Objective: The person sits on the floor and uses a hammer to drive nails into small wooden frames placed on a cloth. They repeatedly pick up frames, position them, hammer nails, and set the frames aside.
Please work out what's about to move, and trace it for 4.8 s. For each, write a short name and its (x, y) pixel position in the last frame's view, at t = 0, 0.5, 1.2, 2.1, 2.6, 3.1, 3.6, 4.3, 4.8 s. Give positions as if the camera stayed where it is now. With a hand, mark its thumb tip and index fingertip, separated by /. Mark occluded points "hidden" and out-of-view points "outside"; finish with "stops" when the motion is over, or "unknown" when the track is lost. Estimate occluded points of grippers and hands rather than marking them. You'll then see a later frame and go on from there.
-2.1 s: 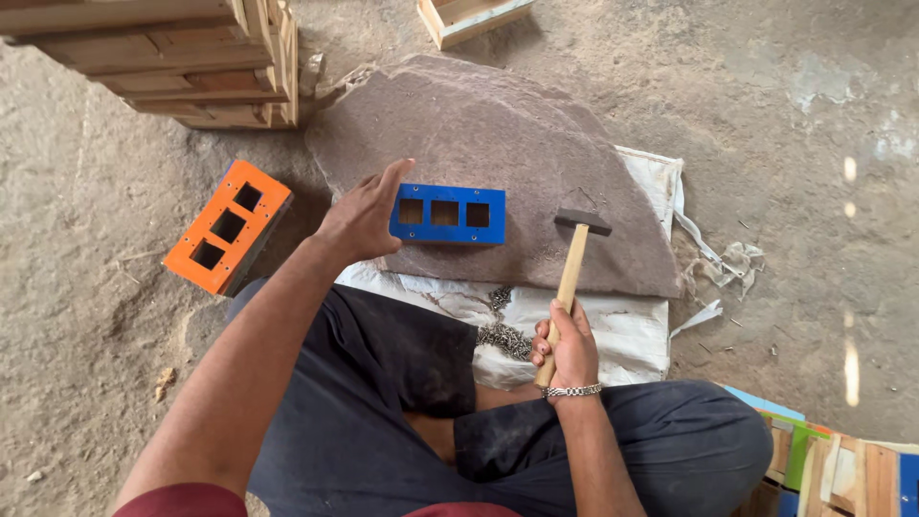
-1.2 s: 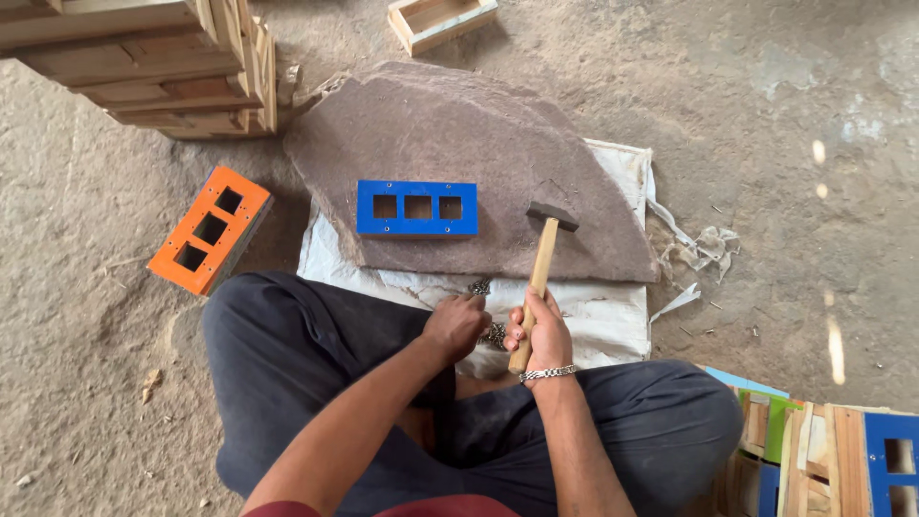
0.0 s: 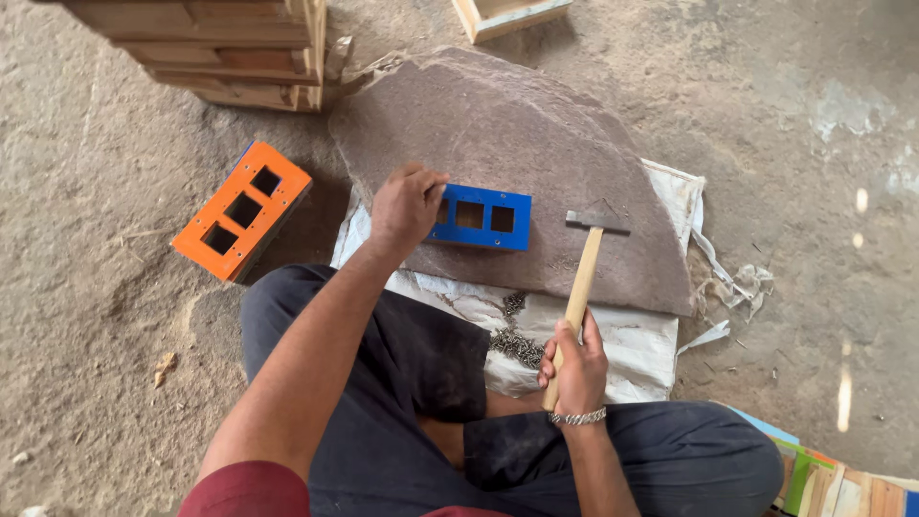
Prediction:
hammer with wooden handle: (583, 280) (517, 256) (491, 231) (497, 238) (485, 240) (521, 250) (581, 277) (551, 267) (550, 272)
wooden box with blue faceplate: (471, 215) (472, 216) (470, 216) (471, 218) (467, 215) (470, 214) (457, 201) (472, 216) (455, 223)
left hand: (441, 186)/(444, 180) (447, 190)/(451, 183) (446, 190)/(430, 151) (442, 191)/(423, 151) (423, 181)/(415, 163) (451, 204)/(438, 156) (484, 264)/(444, 208) (452, 246)/(493, 186) (498, 340)/(503, 328)
right hand: (562, 326)/(570, 301) (509, 328)/(540, 284) (494, 300)/(512, 251) (500, 302)/(526, 254) (504, 289)/(529, 264) (511, 317)/(539, 288) (554, 322)/(557, 315) (525, 301)/(532, 290) (524, 313)/(538, 293)

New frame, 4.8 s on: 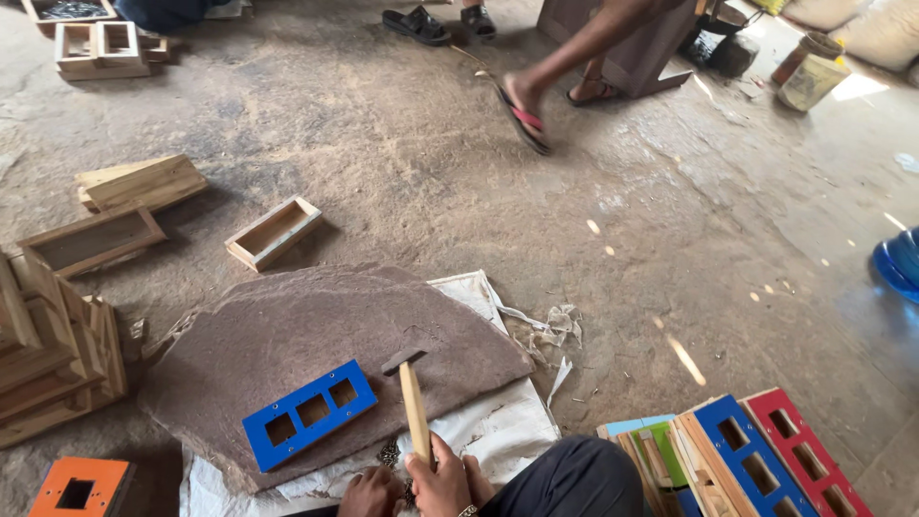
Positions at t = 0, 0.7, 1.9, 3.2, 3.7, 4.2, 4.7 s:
hammer with wooden handle: (415, 406) (409, 414) (380, 417) (376, 406) (564, 436) (375, 403) (438, 409)
left hand: (409, 500)/(408, 484) (353, 442)/(354, 431) (325, 387)/(326, 381) (321, 388)/(295, 376) (301, 389)/(284, 377) (305, 389)/(293, 378) (289, 458)/(262, 390)
right hand: (410, 459)/(418, 431) (408, 466)/(413, 444) (399, 485)/(409, 431) (394, 468)/(400, 418) (420, 448)/(423, 435) (395, 453)/(411, 415) (435, 448)/(439, 452)

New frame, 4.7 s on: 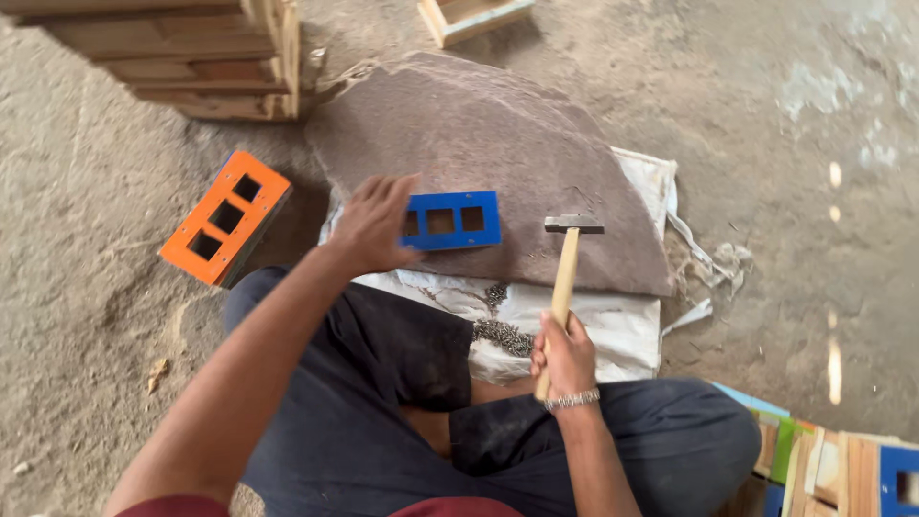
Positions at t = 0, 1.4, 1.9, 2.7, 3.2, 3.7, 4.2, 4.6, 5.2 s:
hammer with wooden handle: (564, 280) (574, 277) (569, 276) (550, 259) (514, 256) (500, 239) (506, 232) (547, 203) (555, 225)
wooden box with blue faceplate: (441, 221) (480, 217) (480, 217) (485, 219) stops
left hand: (415, 249)/(416, 176) (488, 322)/(493, 320) (444, 193)/(447, 185) (452, 201)/(458, 191) (456, 197)/(459, 186) (457, 197)/(439, 166) (457, 198)/(437, 167) (445, 196)/(432, 165) (440, 190)/(429, 173)
right hand: (545, 312)/(544, 317) (554, 297)/(551, 305) (549, 300)/(548, 308) (526, 320)/(535, 302) (508, 316)/(536, 277) (500, 303)/(518, 259) (501, 299)/(520, 254) (547, 291)/(586, 246) (520, 291)/(548, 268)

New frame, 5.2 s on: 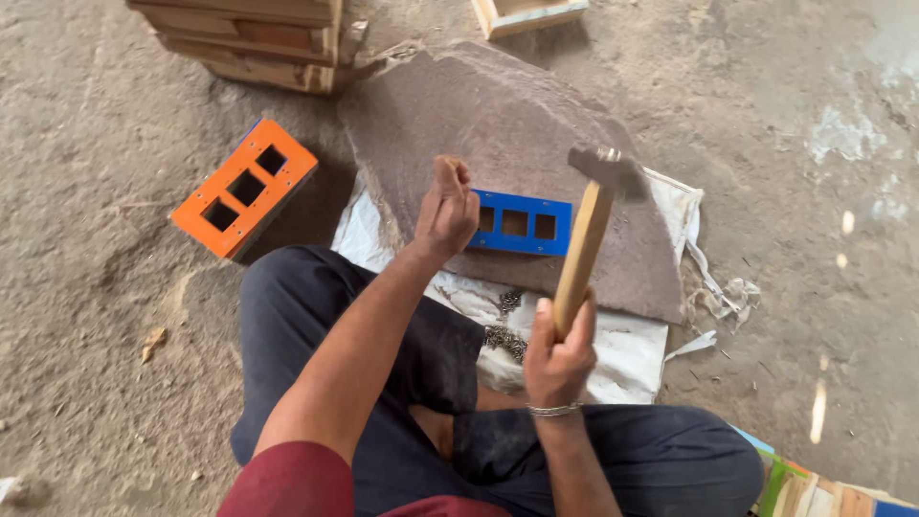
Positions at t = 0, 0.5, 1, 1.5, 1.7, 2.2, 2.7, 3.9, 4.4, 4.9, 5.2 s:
hammer with wooden handle: (583, 241) (583, 284) (546, 287) (528, 271) (520, 272) (517, 335) (525, 283) (542, 290) (607, 222) (571, 269) (533, 269)
wooden box with blue faceplate: (513, 224) (521, 223) (517, 217) outside outside hidden hidden hidden hidden hidden hidden
open wooden frame: (530, 13) (530, 13) (530, 13) (530, 13) (530, 13) (530, 13) outside (473, 204) (476, 185) stops
left hand: (467, 188)/(460, 169) (495, 215)/(490, 179) (516, 242)/(500, 213) outside outside (631, 285)/(647, 281) (482, 40)/(488, 10) (450, 194)/(443, 179) (442, 198)/(462, 180) (433, 203)/(447, 161) (444, 210)/(427, 176)
right hand: (539, 303)/(569, 283) (551, 334)/(552, 329) (523, 312)/(516, 310) (504, 305)/(495, 303) (502, 306)/(495, 303) (528, 319)/(511, 326) (534, 294)/(507, 291) (531, 319)/(521, 309) (569, 308)/(619, 276) (547, 332)/(584, 295) (527, 352)/(556, 305)

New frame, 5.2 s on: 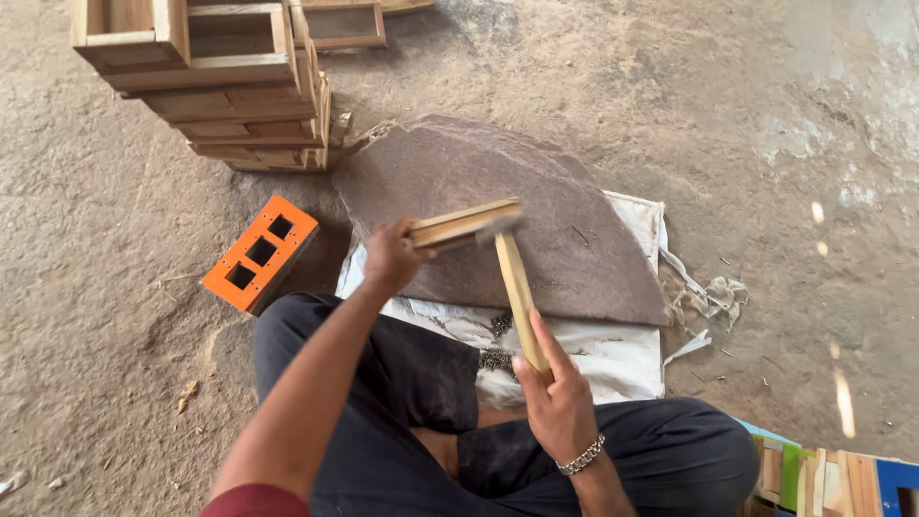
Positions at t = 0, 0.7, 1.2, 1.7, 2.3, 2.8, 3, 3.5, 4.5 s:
hammer with wooden handle: (515, 287) (542, 272) (547, 286) (543, 294) (549, 299) stops
open wooden frame: (462, 225) (477, 248) (466, 263) stops
orange three-hole faceplate: (260, 251) (260, 251) (268, 240) (414, 217) (534, 369) (554, 373) (687, 325) (696, 329) (696, 329)
orange three-hole faceplate: hidden hidden hidden (259, 257) (259, 257) (259, 257) (259, 257) (267, 249) (469, 264)
left hand: (436, 253)/(419, 227) (450, 262)/(432, 246) (290, 268)/(250, 233) (413, 257)/(391, 194) (530, 409)/(558, 317) (545, 419)/(578, 322) (459, 324)/(453, 241) (285, 282)/(258, 241) (440, 287)/(405, 232)
right hand: (520, 362)/(540, 316) (529, 334)/(558, 294) (535, 315)/(548, 293) (528, 321)/(547, 303) (610, 355)/(562, 348) (637, 367)/(603, 356) (722, 332)/(710, 334) (710, 333)/(750, 336) (512, 301)/(553, 276)

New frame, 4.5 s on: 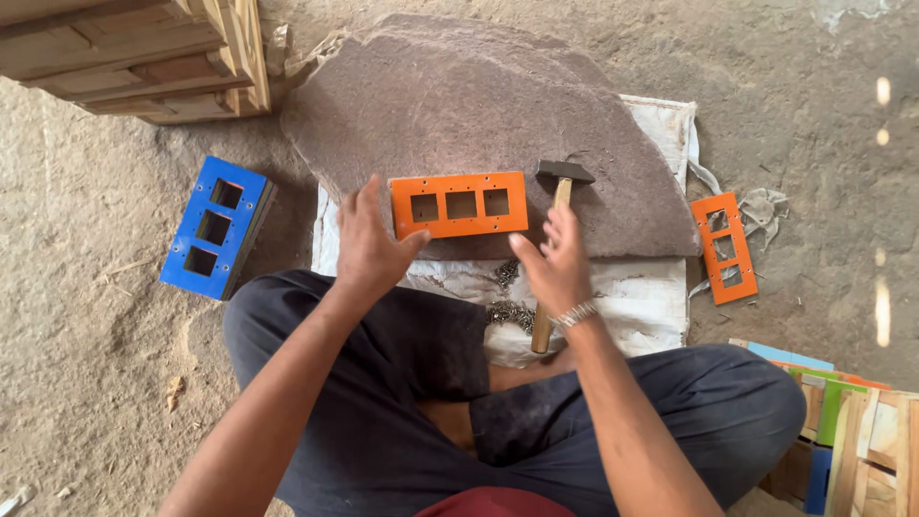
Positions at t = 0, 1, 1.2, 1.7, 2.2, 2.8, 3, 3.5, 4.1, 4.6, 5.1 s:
hammer with wooden handle: (559, 215) (559, 215) (559, 215) (559, 215) (559, 215) (580, 243) (604, 244) (593, 243) (579, 232) (569, 226) (534, 219)
left hand: (429, 235)/(378, 174) (402, 246)/(398, 177) (401, 247)/(398, 178) (423, 242)/(379, 184) (423, 234)/(413, 220) (503, 326)/(502, 313) (503, 319)/(502, 316) (503, 282)/(500, 275) (474, 179)/(475, 170) (479, 187)/(482, 179) (481, 179)/(484, 160)
right hand: (514, 241)/(560, 204) (525, 235)/(493, 159) (525, 230)/(493, 157) (495, 249)/(526, 156) (485, 243)/(530, 167) (543, 276)/(578, 249) (573, 275)/(579, 253) (560, 272)/(557, 256) (543, 282)/(541, 268) (548, 276)/(560, 242) (533, 299)/(558, 251)

